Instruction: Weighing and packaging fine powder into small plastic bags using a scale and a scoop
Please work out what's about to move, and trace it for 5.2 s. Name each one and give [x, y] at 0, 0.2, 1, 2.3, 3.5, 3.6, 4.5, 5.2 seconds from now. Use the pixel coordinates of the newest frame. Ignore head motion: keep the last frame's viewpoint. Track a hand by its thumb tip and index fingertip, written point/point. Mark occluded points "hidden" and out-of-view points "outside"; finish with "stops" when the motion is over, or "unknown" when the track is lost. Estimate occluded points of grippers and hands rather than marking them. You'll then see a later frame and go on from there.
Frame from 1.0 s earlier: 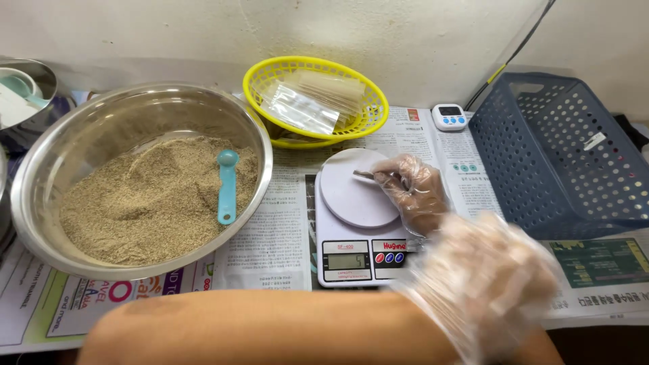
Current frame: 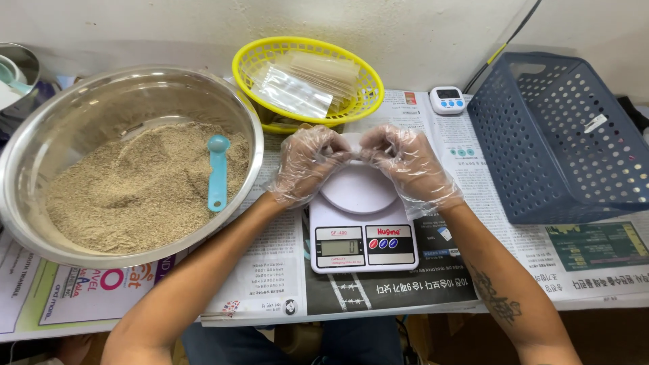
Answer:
small clear plastic bag of powder: [356, 154] [357, 157] [358, 166] [356, 168] [356, 168] [356, 168] [345, 167] [363, 163]
left hand: [354, 153]/[353, 147] [355, 159]/[351, 146] [353, 162]/[346, 161] [332, 142]/[322, 130] [328, 147]/[319, 134] [329, 148]/[319, 135] [330, 150]/[323, 147] [355, 161]/[343, 141]
right hand: [364, 151]/[360, 144] [364, 153]/[364, 146] [366, 162]/[364, 157] [371, 159]/[380, 156] [377, 149]/[381, 154] [376, 149]/[381, 154] [376, 156]/[381, 157] [374, 155]/[374, 153]

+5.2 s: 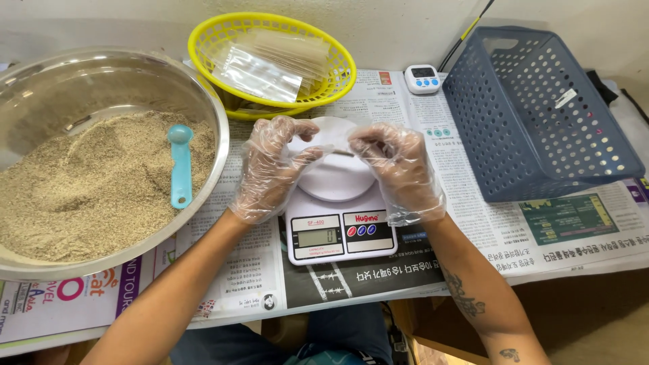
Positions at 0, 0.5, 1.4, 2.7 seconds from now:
left hand: [328, 148]/[314, 128] [324, 148]/[310, 154] [335, 160]/[323, 157] [336, 159]/[329, 158]
right hand: [347, 142]/[347, 140] [338, 155]/[342, 150] [338, 159]/[341, 149] [342, 154]/[343, 143]

